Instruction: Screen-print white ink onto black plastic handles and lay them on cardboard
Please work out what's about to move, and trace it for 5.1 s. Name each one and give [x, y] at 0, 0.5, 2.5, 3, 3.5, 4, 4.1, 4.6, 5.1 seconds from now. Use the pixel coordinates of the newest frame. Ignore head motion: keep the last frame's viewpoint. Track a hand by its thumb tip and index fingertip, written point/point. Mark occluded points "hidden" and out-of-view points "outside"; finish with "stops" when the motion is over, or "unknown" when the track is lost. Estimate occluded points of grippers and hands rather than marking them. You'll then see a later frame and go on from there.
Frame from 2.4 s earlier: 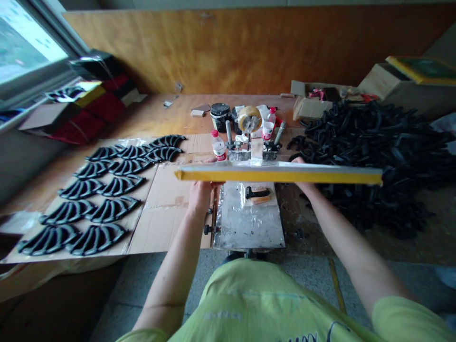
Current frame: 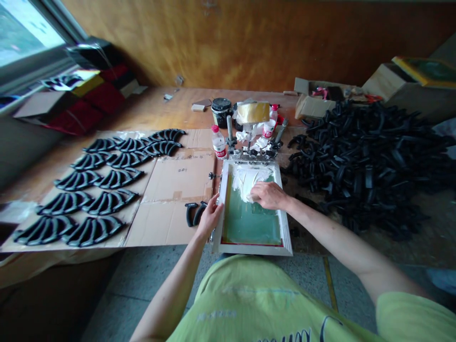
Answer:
aluminium screen-printing frame with green mesh: [252, 205] [253, 206] [246, 165] [259, 163] [255, 202] [252, 204] [252, 205] [253, 206] [271, 169]
small wooden squeegee: [251, 194] [254, 164] [265, 149] [265, 149] [265, 149] [252, 178] [249, 195] [251, 175] [260, 148]
black plastic handle: hidden hidden [305, 202] [254, 189] hidden hidden hidden hidden [256, 191]
left hand: [223, 204]/[219, 195] [221, 201]/[218, 193] [186, 220]/[184, 220] [203, 167]/[210, 174] [210, 182]/[221, 184] [223, 199]/[219, 191] [223, 200]/[219, 192] [223, 199]/[219, 190] [208, 160]/[218, 159]
right hand: [255, 196]/[252, 198] [251, 170]/[248, 158] [315, 214]/[315, 207] [259, 194]/[252, 189] [283, 176]/[279, 174] [256, 181]/[253, 182] [255, 195]/[252, 197] [250, 182]/[246, 173] [272, 180]/[272, 176]

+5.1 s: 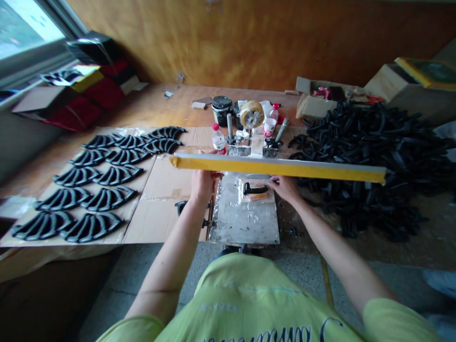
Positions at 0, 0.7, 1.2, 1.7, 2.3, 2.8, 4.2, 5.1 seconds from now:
aluminium screen-printing frame with green mesh: [271, 168] [263, 165] [263, 165] [256, 201] [252, 204] [252, 205] [261, 166] [255, 200]
small wooden squeegee: [257, 143] [257, 143] [257, 143] [257, 143] [250, 193] [251, 180] [260, 148] [260, 148]
black plastic handle: [255, 190] hidden hidden [174, 213] stops
black plastic handle: hidden [301, 200] [252, 189] hidden hidden hidden [165, 217] [164, 219]
right hand: [272, 180]/[272, 175] [306, 202]/[303, 197] [259, 193]/[253, 191] [286, 174]/[281, 168] [256, 193]/[252, 195] [249, 185]/[246, 179] [300, 181]/[306, 182] [285, 181]/[281, 179]

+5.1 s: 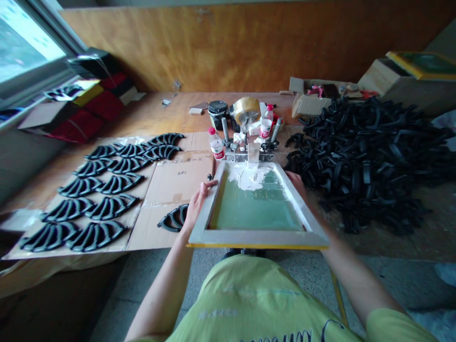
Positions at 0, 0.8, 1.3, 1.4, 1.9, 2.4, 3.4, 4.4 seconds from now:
aluminium screen-printing frame with green mesh: [254, 200] [252, 205] [252, 206] [254, 201] [267, 160] stops
small wooden squeegee: [254, 153] [249, 189] [252, 157] [251, 146] stops
black plastic handle: [192, 214] [192, 214] [192, 214] [192, 214] [192, 214] [192, 214] [178, 207] [166, 164]
black plastic handle: [184, 216] [184, 216] [184, 216] [184, 216] [184, 216] [184, 216] [171, 207] [160, 164]
black plastic handle: [173, 219] [173, 219] [173, 219] [173, 219] [173, 219] [173, 219] [161, 208] [153, 164]
black plastic handle: [165, 224] [165, 224] [165, 224] [165, 224] [165, 224] [165, 224] [156, 211] [148, 166]
black plastic handle: hidden hidden hidden hidden [249, 190] [163, 240] [138, 215] [137, 168]
left hand: [205, 185]/[216, 184] [221, 204]/[218, 196] [214, 197]/[216, 191] [208, 187]/[216, 187] [226, 188]/[231, 190] [165, 235]/[174, 241] [183, 220]/[174, 211] [167, 173]/[162, 171]
right hand: [282, 179]/[278, 178] [251, 193]/[249, 193] [253, 160]/[252, 146] [268, 150]/[268, 141] [255, 195]/[254, 193] [198, 227]/[195, 223] [182, 225]/[182, 215] [192, 207]/[189, 195]

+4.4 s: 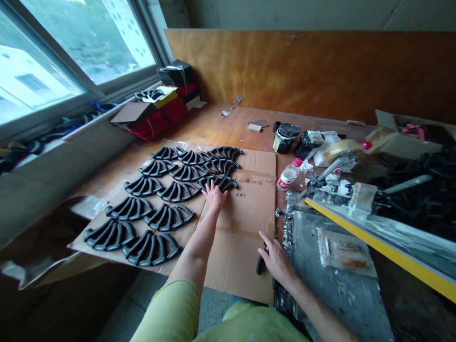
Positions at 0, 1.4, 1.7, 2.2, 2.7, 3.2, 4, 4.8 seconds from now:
aluminium screen-printing frame with green mesh: [378, 237] [378, 237] [378, 237] [413, 238] [342, 273] [337, 269] hidden [303, 212]
small wooden squeegee: [362, 198] [362, 198] [362, 198] [362, 198] [355, 218] [363, 258] [371, 202] [371, 202]
black plastic handle: [229, 183] hidden hidden [265, 207] stops
black plastic handle: [223, 181] hidden hidden [255, 204] stops
black plastic handle: [217, 181] hidden hidden [245, 200] stops
black plastic handle: [209, 181] hidden hidden [235, 199] stops
black plastic handle: [202, 182] hidden hidden [226, 199] stops
black plastic handle: hidden [418, 274] [330, 239] [327, 241] hidden hidden [331, 245] [288, 253]
left hand: [226, 192]/[220, 188] [267, 248]/[256, 241] [306, 245]/[297, 236] [351, 229]/[347, 220] [320, 267]/[300, 244] [318, 267]/[299, 246] unknown
right hand: [262, 250]/[258, 232] [452, 288]/[444, 282] [360, 262]/[353, 253] [365, 260]/[353, 246] [360, 228]/[356, 215] [366, 267]/[362, 267] unknown

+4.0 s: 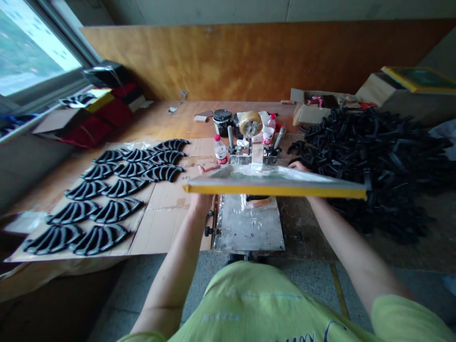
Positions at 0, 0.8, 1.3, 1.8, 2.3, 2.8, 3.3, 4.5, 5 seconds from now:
aluminium screen-printing frame with green mesh: hidden [235, 178] [258, 171] [258, 199] [254, 212] [254, 212] [258, 204] [254, 177] [264, 171]
small wooden squeegee: [257, 153] [257, 153] [257, 153] [257, 153] [255, 175] [252, 195] [260, 156] stops
black plastic handle: [256, 198] [220, 210] [194, 218] stops
black plastic handle: hidden [363, 178] [260, 195] hidden hidden hidden hidden hidden hidden

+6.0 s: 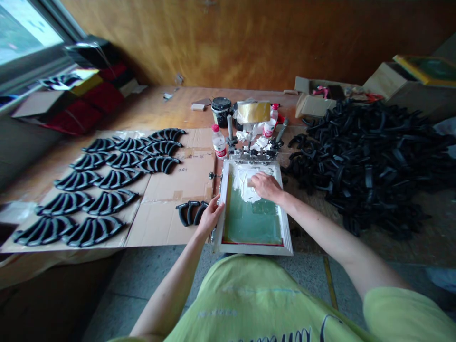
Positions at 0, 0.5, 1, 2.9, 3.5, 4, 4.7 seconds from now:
aluminium screen-printing frame with green mesh: [253, 205] [253, 207] hidden [258, 202] [254, 205] [254, 207] [268, 166]
small wooden squeegee: [252, 182] [253, 191] [258, 151] [258, 151] [253, 195] [253, 173] [258, 144]
right hand: [256, 184]/[253, 185] [253, 191]/[251, 189] [287, 160]/[285, 159] [280, 182]/[275, 177] [258, 194]/[255, 196] [251, 180]/[247, 172] [256, 198]/[256, 195]

